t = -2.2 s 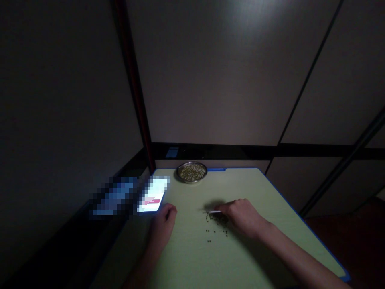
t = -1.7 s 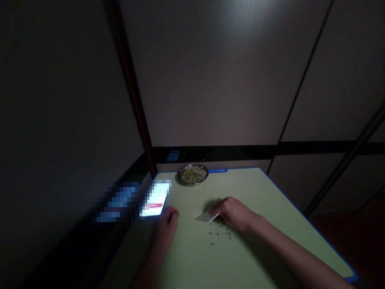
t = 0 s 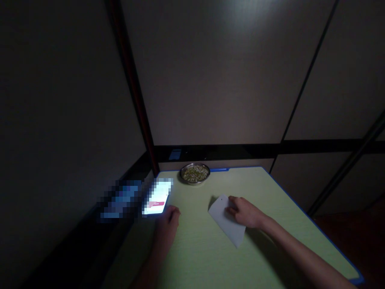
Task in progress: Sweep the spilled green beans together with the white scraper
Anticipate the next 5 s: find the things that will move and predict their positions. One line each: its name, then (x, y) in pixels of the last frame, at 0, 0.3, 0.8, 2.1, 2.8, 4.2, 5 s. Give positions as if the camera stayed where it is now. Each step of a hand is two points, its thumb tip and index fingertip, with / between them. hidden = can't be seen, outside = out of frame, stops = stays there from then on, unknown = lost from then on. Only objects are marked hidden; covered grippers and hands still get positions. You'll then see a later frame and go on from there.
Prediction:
white plastic scraper: (228, 220) (231, 216) (245, 219) (225, 210) (219, 189) (246, 201) (238, 204)
right hand: (229, 210)/(229, 210) (232, 208)/(232, 208) (256, 212)/(255, 219) (231, 205)/(229, 204) (227, 189)/(227, 190) (250, 193)/(246, 183) (241, 198)/(235, 183)

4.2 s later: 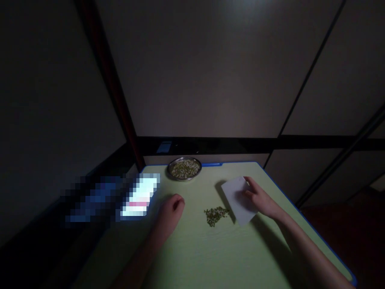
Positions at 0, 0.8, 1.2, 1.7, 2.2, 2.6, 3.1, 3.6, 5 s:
white plastic scraper: (239, 200) (231, 203) (237, 202) (238, 197) (236, 201) (243, 195) (242, 198) (239, 202) (229, 195)
right hand: (245, 191)/(240, 180) (234, 197)/(229, 179) (241, 193)/(235, 179) (242, 191)/(238, 176) (239, 193)/(235, 178) (246, 189)/(242, 175) (246, 191)/(242, 176) (243, 194)/(239, 179) (231, 190)/(220, 182)

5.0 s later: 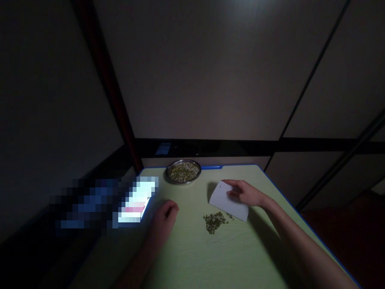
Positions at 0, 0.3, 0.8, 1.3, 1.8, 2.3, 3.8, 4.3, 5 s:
white plastic scraper: (229, 201) (230, 201) (232, 200) (231, 201) (235, 197) (232, 200) (239, 211) (237, 208) (218, 188)
right hand: (232, 195)/(220, 187) (232, 195)/(220, 185) (234, 194)/(223, 182) (233, 195)/(222, 183) (238, 189)/(231, 177) (235, 192)/(228, 180) (244, 202)/(240, 189) (242, 198)/(239, 186) (222, 181)/(222, 170)

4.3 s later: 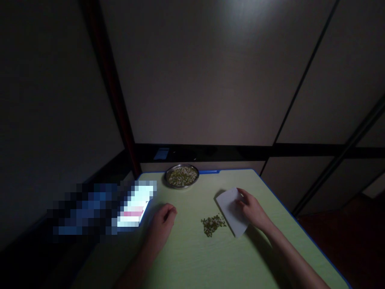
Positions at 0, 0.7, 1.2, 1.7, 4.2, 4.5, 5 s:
white plastic scraper: (233, 212) (215, 192) (222, 192) (227, 193) (249, 226) (251, 216) (243, 238)
left hand: (176, 211)/(174, 218) (175, 211)/(173, 218) (173, 206)/(171, 214) (150, 230)/(152, 234) (175, 206)/(173, 214) (175, 205)/(173, 212) (174, 209)/(173, 214)
right hand: (238, 202)/(235, 190) (219, 185)/(219, 175) (226, 185)/(226, 176) (232, 186)/(231, 177) (268, 232)/(254, 225) (261, 224)/(250, 221) (265, 247)/(250, 247)

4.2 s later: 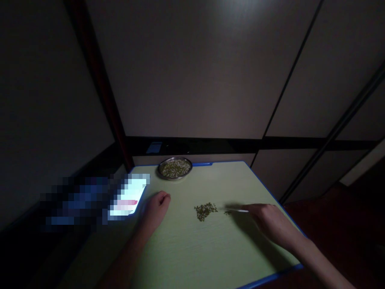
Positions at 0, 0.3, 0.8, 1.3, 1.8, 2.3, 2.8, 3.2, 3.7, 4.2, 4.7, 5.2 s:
white plastic scraper: (238, 210) (240, 201) (232, 220) (234, 241) (231, 242) (252, 229) (240, 233) (235, 232) (234, 243) (232, 252) (231, 257) (229, 262)
small cluster of green beans: (228, 213) (228, 212) hidden hidden hidden (230, 244) (230, 248) (229, 250) (229, 264) (227, 278) (230, 284) (231, 288)
left hand: (169, 197)/(167, 204) (169, 196)/(167, 202) (168, 199)/(167, 204) (168, 199)/(167, 204) (167, 198)/(166, 204) (167, 198)/(166, 203) (163, 197)/(163, 199) (164, 200)/(166, 203) stops
right hand: (254, 214)/(242, 210) (249, 208)/(239, 206) (251, 226)/(238, 228) (257, 251)/(245, 254) (254, 256)/(242, 256) (258, 224)/(249, 216) (243, 224)/(235, 219) (237, 225)/(230, 221) (233, 233)/(223, 228) (232, 244)/(220, 239) (229, 248)/(219, 244) (226, 251)/(219, 250)

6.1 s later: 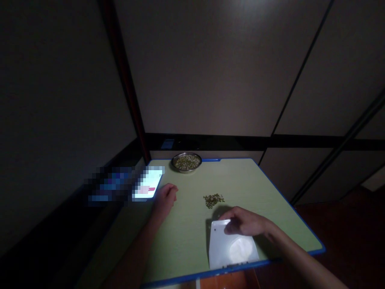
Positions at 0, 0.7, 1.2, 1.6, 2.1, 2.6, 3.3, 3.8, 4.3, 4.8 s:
white plastic scraper: (233, 245) (233, 245) (234, 244) (233, 244) (243, 200) (235, 195) (231, 193) (228, 196) (230, 196) (241, 190)
right hand: (230, 235)/(222, 234) (230, 236)/(223, 234) (230, 235)/(223, 233) (230, 235)/(223, 234) (245, 191)/(242, 189) (239, 185)/(239, 183) (236, 186)/(234, 177) (234, 188)/(231, 178) (235, 188)/(232, 179) (245, 182)/(243, 175)

